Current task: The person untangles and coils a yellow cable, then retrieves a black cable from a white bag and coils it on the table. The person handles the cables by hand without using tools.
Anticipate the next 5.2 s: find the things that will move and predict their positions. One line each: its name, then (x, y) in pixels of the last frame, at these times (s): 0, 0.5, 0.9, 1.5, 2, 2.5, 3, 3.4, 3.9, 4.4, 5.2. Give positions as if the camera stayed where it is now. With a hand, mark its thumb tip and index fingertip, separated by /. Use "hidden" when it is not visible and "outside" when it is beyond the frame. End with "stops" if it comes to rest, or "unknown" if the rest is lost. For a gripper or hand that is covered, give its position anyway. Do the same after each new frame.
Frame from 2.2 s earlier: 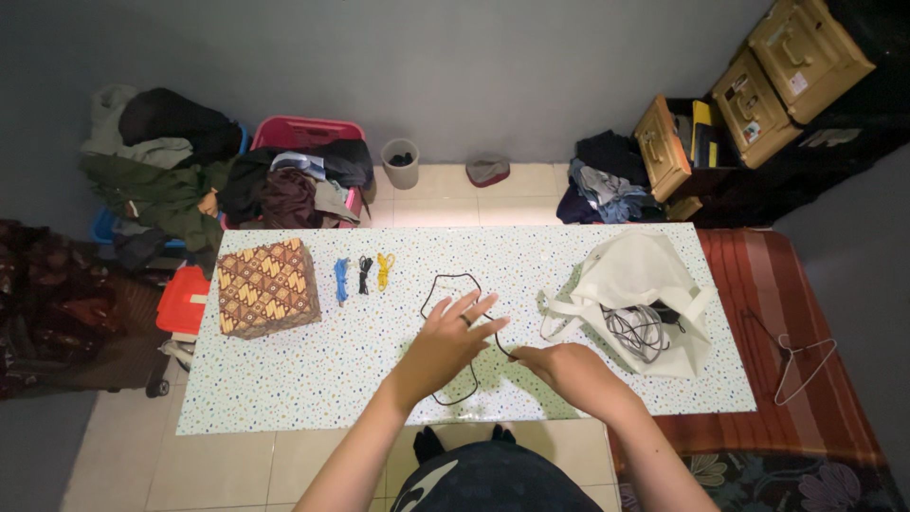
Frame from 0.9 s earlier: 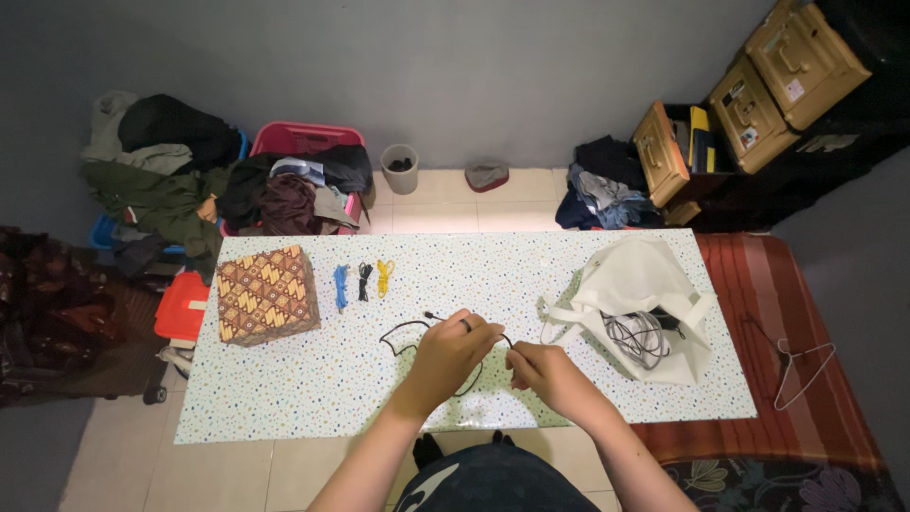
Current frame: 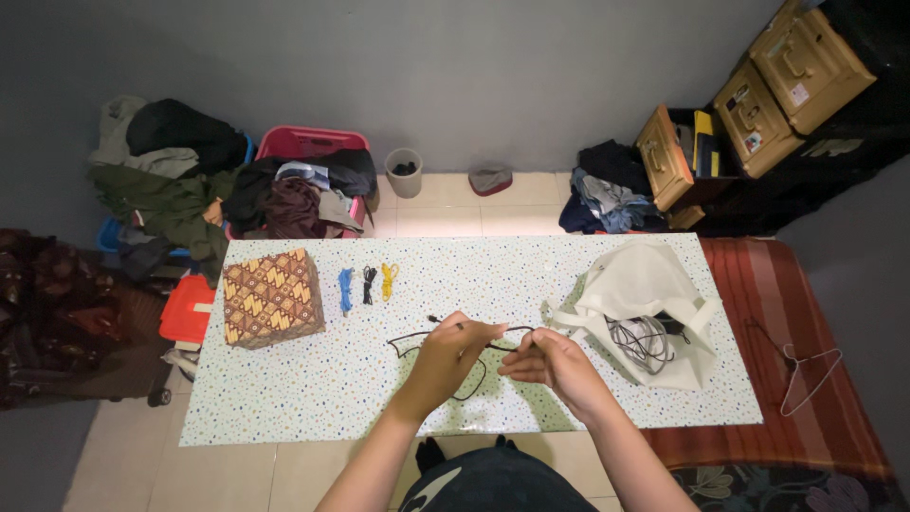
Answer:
black cable: (483, 353) (491, 360) (487, 360) (497, 360) (499, 362) (500, 362) (500, 366) (500, 366) (497, 362) (497, 363) (506, 357)
left hand: (489, 342)/(502, 328) (492, 354)/(512, 336) (502, 372)/(524, 352) (501, 367)/(508, 352) (499, 371)/(508, 359) (496, 369)/(505, 355) (494, 374)/(502, 365) (502, 376)/(512, 364) (501, 373)/(503, 364) (502, 374)/(497, 372) (502, 373)/(505, 352)
right hand: (541, 332)/(523, 350) (535, 338)/(519, 357) (531, 337)/(521, 360) (533, 345)/(530, 360) (535, 338)/(517, 375) (534, 348)/(533, 383) (530, 354)/(534, 384) (532, 344)/(524, 364) (563, 326)/(546, 351) (560, 322)/(552, 356) (552, 327)/(542, 335)

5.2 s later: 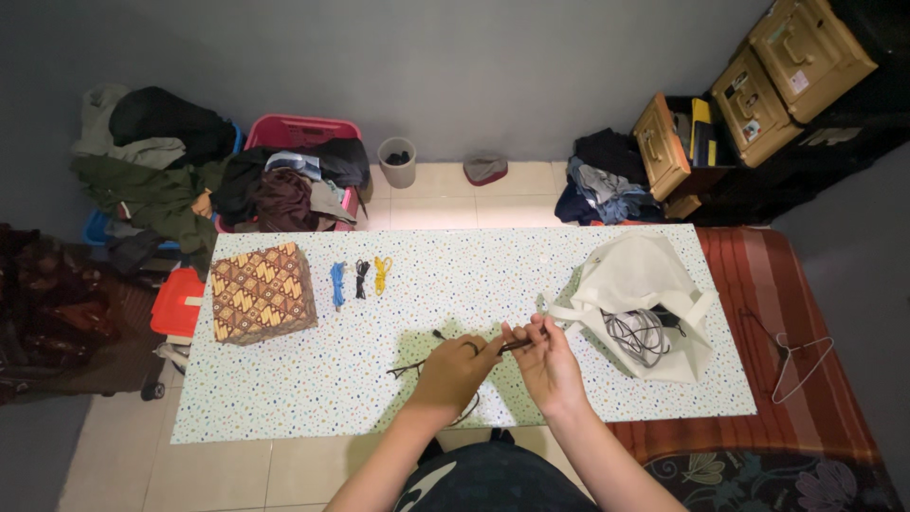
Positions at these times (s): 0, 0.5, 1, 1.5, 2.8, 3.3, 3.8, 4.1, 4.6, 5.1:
black cable: (502, 348) (492, 345) (485, 353) (485, 342) (467, 334) (454, 340) (456, 335) (465, 332) (479, 323) (479, 323)
left hand: (498, 364)/(500, 344) (481, 359)/(490, 346) (470, 361)/(482, 353) (464, 357)/(482, 340) (449, 344)/(463, 330) (450, 351)/(454, 335) (453, 344)/(454, 332) (462, 340)/(462, 330) (462, 335)/(469, 325) (463, 333)/(472, 321)
right hand: (549, 317)/(538, 325) (490, 359)/(497, 330) (493, 362)/(503, 359) (489, 354)/(498, 350) (468, 344)/(479, 338) (462, 354)/(468, 341) (472, 353)/(473, 329) (477, 350)/(476, 321) (498, 342)/(488, 306) (500, 339)/(492, 316)

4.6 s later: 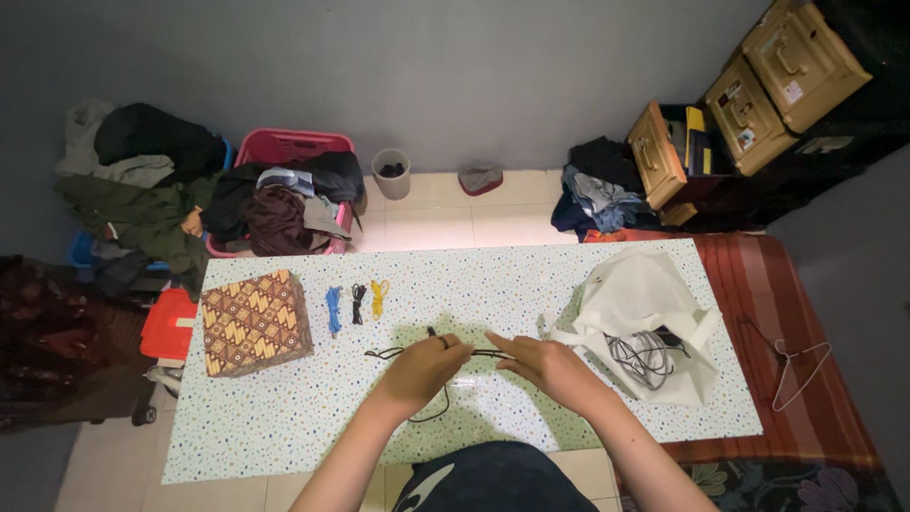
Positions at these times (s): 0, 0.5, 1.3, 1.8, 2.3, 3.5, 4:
right hand: (498, 371)/(487, 333) (499, 368)/(491, 344) (509, 370)/(530, 363) (513, 374)/(532, 370) (512, 374)/(529, 366) (489, 371)/(482, 347) (491, 363)/(500, 359)

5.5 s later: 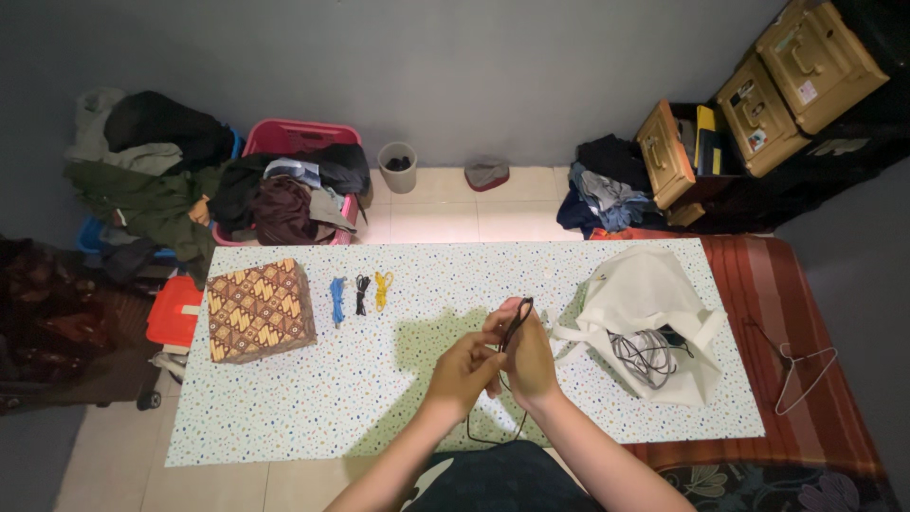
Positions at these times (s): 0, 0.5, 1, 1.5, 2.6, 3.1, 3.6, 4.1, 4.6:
black cable: (503, 346) (501, 346) (504, 347) (505, 349) (508, 360) (508, 364) (516, 368) (526, 365) (531, 367)
left hand: (501, 359)/(500, 344) (495, 357)/(500, 369) (496, 355)/(498, 375) (500, 360)/(499, 377) (506, 365)/(501, 391) (506, 375)/(509, 385) (509, 382)/(508, 378) (516, 362)/(526, 390) (524, 366)/(528, 387)
right hand: (530, 304)/(505, 316) (531, 310)/(507, 320) (539, 317)/(519, 313) (550, 309)/(520, 321) (549, 308)/(532, 328) (548, 309)/(538, 340) (557, 310)/(551, 335) (568, 301)/(565, 332) (573, 306)/(570, 337)

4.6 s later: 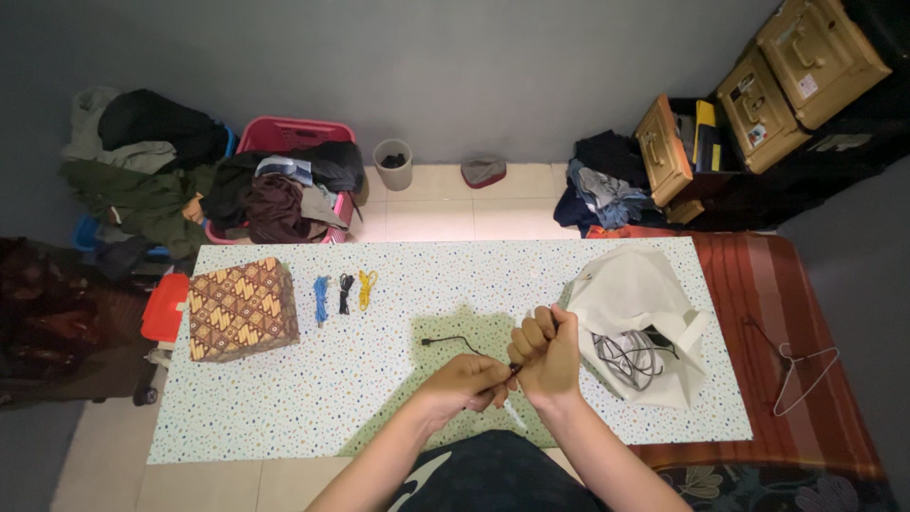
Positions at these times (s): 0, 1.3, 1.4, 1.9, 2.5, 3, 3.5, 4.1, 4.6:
black cable: (512, 368) (501, 361) (494, 358) (490, 356) (488, 359) (487, 358) (475, 353) (472, 357) (468, 352)
left hand: (506, 367)/(509, 389) (491, 375)/(488, 370) (483, 371)/(481, 364) (472, 367)/(472, 365) (468, 368)/(480, 345) (466, 367)/(481, 352) (474, 354)/(475, 353) (469, 354)/(467, 355) (464, 356)/(468, 351)
right hand: (555, 306)/(551, 338) (540, 316)/(535, 346) (532, 319)/(527, 346) (539, 322)/(515, 333) (530, 336)/(523, 341) (511, 327)/(528, 343) (469, 360)/(488, 356) (477, 368)/(483, 363) (478, 366)/(490, 359)

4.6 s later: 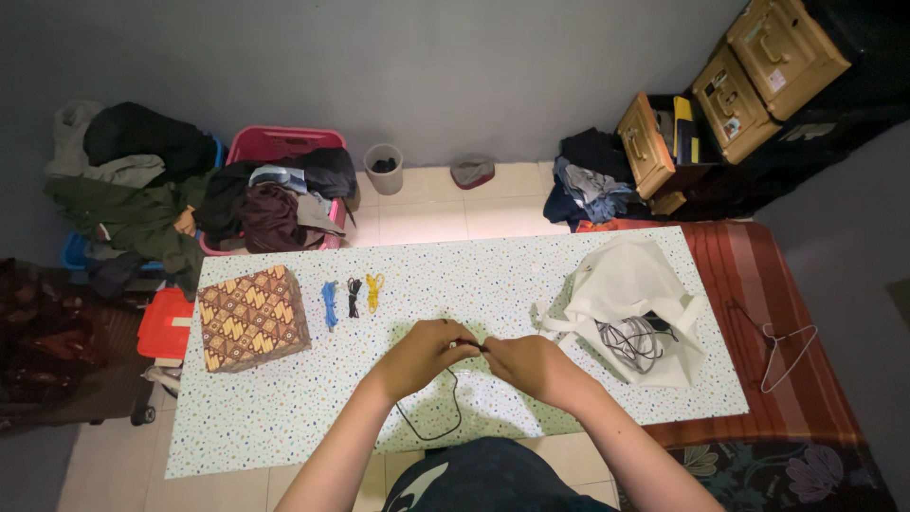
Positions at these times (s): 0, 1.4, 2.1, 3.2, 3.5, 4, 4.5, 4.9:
black cable: (478, 348) (471, 351) (465, 324) (505, 331) (507, 339) (497, 348) (502, 351) (501, 358)
left hand: (476, 352)/(479, 347) (465, 354)/(464, 350) (455, 327)/(455, 328) (498, 358)/(509, 339) (500, 364)/(498, 355) (494, 366)/(490, 362) (495, 357)/(494, 357) (498, 354)/(499, 373)
right hand: (488, 362)/(498, 355) (475, 365)/(487, 361) (486, 332)/(488, 344) (517, 299)/(503, 318) (531, 294)/(513, 317) (547, 288)/(531, 315) stops

